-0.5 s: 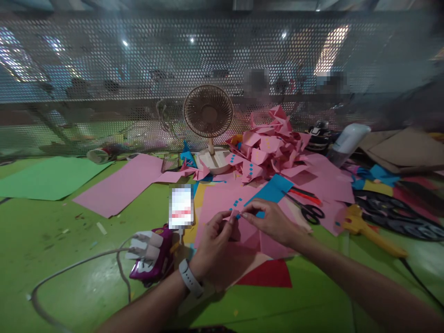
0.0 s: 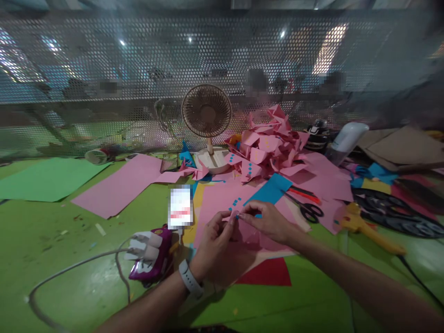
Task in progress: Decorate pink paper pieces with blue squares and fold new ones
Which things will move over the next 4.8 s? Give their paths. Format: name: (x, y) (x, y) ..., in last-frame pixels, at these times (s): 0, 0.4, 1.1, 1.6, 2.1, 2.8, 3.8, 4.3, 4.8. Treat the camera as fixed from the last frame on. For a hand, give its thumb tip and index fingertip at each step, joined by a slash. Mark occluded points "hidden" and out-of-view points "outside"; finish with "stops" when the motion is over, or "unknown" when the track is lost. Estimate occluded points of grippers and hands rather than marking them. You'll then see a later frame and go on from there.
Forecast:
folded pink paper piece: (234, 225) (233, 223) (237, 225) (236, 228) (234, 219) (226, 202) (225, 204) stops
yellow hot glue gun: (358, 224) (358, 224) (358, 224) (358, 224) (358, 224) (356, 222) (306, 211) (271, 203) (253, 215)
small blue paper square: (237, 217) (237, 215) (241, 219) (241, 221) (234, 209) (224, 193) (223, 195) stops
left hand: (239, 219)/(237, 216) (238, 218)/(237, 214) (237, 223)/(240, 213) (237, 223)/(235, 206) (236, 220)/(238, 222) (223, 211)/(219, 212) stops
right hand: (241, 215)/(242, 218) (245, 213)/(241, 217) (244, 222)/(247, 229) (245, 227)/(246, 228) (251, 209)/(253, 213) (356, 229)/(349, 214) unknown

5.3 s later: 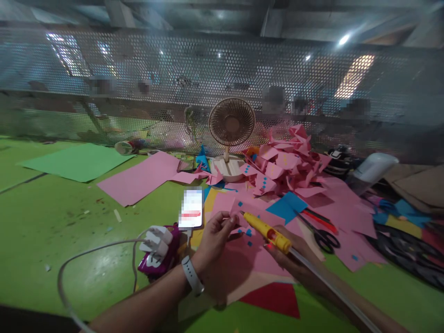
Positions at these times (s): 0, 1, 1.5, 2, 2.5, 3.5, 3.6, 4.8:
folded pink paper piece: (239, 213) (240, 212) (240, 212) (240, 211) (241, 211) (233, 203) stops
yellow hot glue gun: (270, 233) (273, 230) (274, 230) (274, 230) (276, 231) (358, 247) (359, 248) (364, 262)
small blue paper square: (240, 204) (242, 204) (243, 204) (242, 205) (244, 205) (230, 194) stops
left hand: (238, 218)/(235, 220) (241, 220)/(237, 220) (240, 220)/(238, 221) (240, 220)/(238, 222) (241, 220)/(239, 222) (229, 211)/(228, 211) stops
right hand: (268, 246)/(267, 241) (274, 246)/(274, 249) (274, 243)/(275, 250) (274, 243)/(275, 249) (272, 245)/(279, 253) (358, 260)/(364, 243) unknown

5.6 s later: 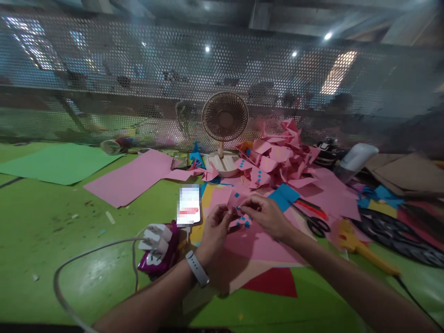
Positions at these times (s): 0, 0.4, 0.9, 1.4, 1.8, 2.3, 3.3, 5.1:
yellow hot glue gun: (351, 240) (351, 240) (351, 240) (351, 240) (351, 240) (351, 240) (351, 240) (358, 234)
small blue paper square: (239, 209) (240, 206) (242, 205) (242, 204) (242, 204) (244, 204) (243, 205) (236, 199)
right hand: (242, 208)/(241, 211) (243, 206)/(243, 210) (245, 206)/(245, 209) (245, 206)/(245, 206) (246, 205)/(245, 207) (246, 207)/(249, 206) (252, 202)/(254, 202) (367, 244)/(367, 227)

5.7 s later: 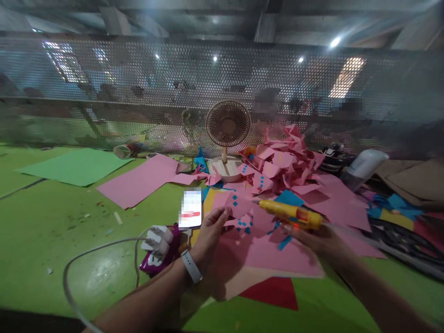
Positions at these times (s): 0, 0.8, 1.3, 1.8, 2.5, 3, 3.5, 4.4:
yellow hot glue gun: (294, 215) (272, 226) (274, 227) (274, 225) (275, 227) (306, 221) (338, 214) hidden
small blue paper square: (234, 197) (240, 200) (240, 201) (242, 201) (241, 201) (242, 202) (237, 198) (229, 190)
small blue paper square: (235, 203) (240, 207) (241, 207) (242, 208) (241, 208) (242, 208) (237, 204) (230, 196)
left hand: (231, 211)/(232, 213) (235, 213)/(239, 216) (236, 214)/(239, 216) (236, 214)/(239, 216) (237, 214)/(241, 217) (237, 214)/(241, 218) (232, 212)/(234, 213) (227, 205)/(226, 203)
right hand: (286, 226)/(279, 217) (266, 240)/(265, 232) stops

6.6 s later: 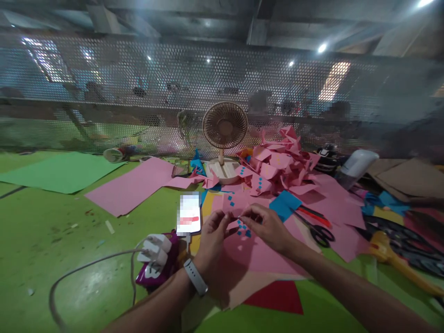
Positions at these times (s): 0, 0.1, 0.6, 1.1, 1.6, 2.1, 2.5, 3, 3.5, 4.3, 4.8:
small blue paper square: (230, 198) (231, 198) (235, 200) (236, 202) (237, 202) stops
small blue paper square: (232, 203) (233, 204) (236, 206) (238, 208) (238, 209) stops
left hand: (232, 215)/(231, 216) (233, 216)/(233, 217) (234, 218)/(236, 217) (239, 222)/(236, 219) stops

